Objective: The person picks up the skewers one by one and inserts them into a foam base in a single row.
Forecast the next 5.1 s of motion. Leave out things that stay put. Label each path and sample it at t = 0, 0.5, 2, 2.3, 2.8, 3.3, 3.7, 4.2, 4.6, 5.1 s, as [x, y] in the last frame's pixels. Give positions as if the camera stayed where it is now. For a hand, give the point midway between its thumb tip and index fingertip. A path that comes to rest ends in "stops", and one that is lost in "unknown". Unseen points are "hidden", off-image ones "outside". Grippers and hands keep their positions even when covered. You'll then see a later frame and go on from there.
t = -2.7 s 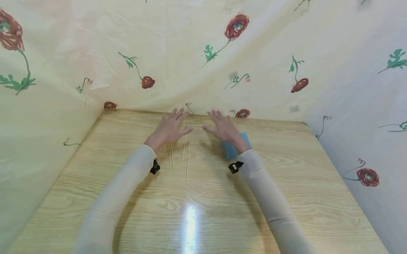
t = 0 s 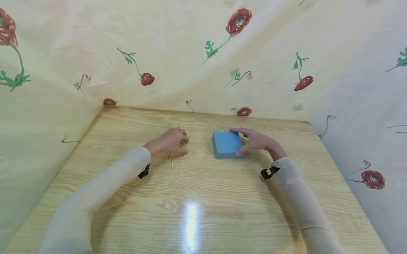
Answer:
blue foam block: [227, 144] [216, 142] [212, 141] stops
wooden skewer: [184, 151] [181, 151] [183, 153] [183, 154] [177, 158] [175, 158] [175, 159] [176, 155] [182, 145] [191, 133]
left hand: [195, 147] [194, 147] [194, 150] [193, 151] [188, 155] [186, 157] [186, 157] [185, 153] [189, 145] [197, 135]
right hand: [239, 141] [228, 139] [224, 137] unknown

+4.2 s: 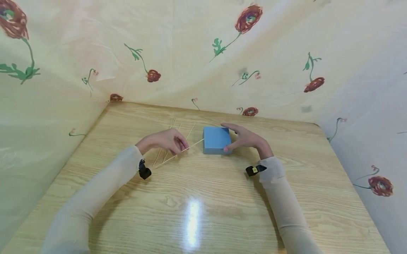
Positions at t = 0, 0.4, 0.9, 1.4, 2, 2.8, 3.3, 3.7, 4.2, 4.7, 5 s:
wooden skewer: [180, 153] [186, 144] [195, 131] [205, 116] [213, 105] [221, 104] [225, 105] [226, 107] stops
left hand: [189, 152] [193, 143] [201, 134] [211, 121] [220, 110] [228, 106] [232, 106] [233, 108] stops

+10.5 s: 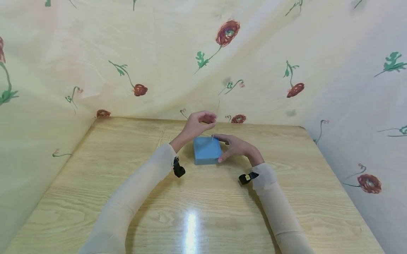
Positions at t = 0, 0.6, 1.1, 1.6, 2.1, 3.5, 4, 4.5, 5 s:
wooden skewer: hidden [176, 152] [176, 152] [176, 152] [176, 153] [176, 155] [178, 155] [176, 153] [180, 143]
left hand: [222, 120] [211, 124] [198, 134] [185, 147] [183, 156] [182, 156] [181, 157] [181, 153] [181, 148]

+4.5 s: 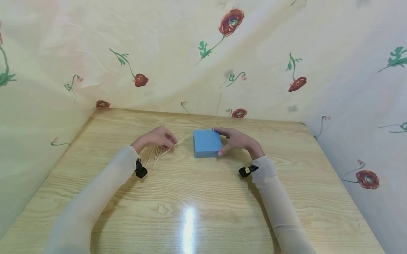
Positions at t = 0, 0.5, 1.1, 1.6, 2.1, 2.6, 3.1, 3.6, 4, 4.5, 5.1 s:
wooden skewer: [176, 145] [180, 135] [180, 134] [179, 132] [192, 117] [203, 110] [208, 109] [208, 109] [210, 108] [211, 110] [213, 110]
left hand: [181, 146] [181, 140] [181, 140] [183, 135] [197, 122] [209, 116] [215, 119] [215, 119] [216, 119] [218, 121] [219, 121]

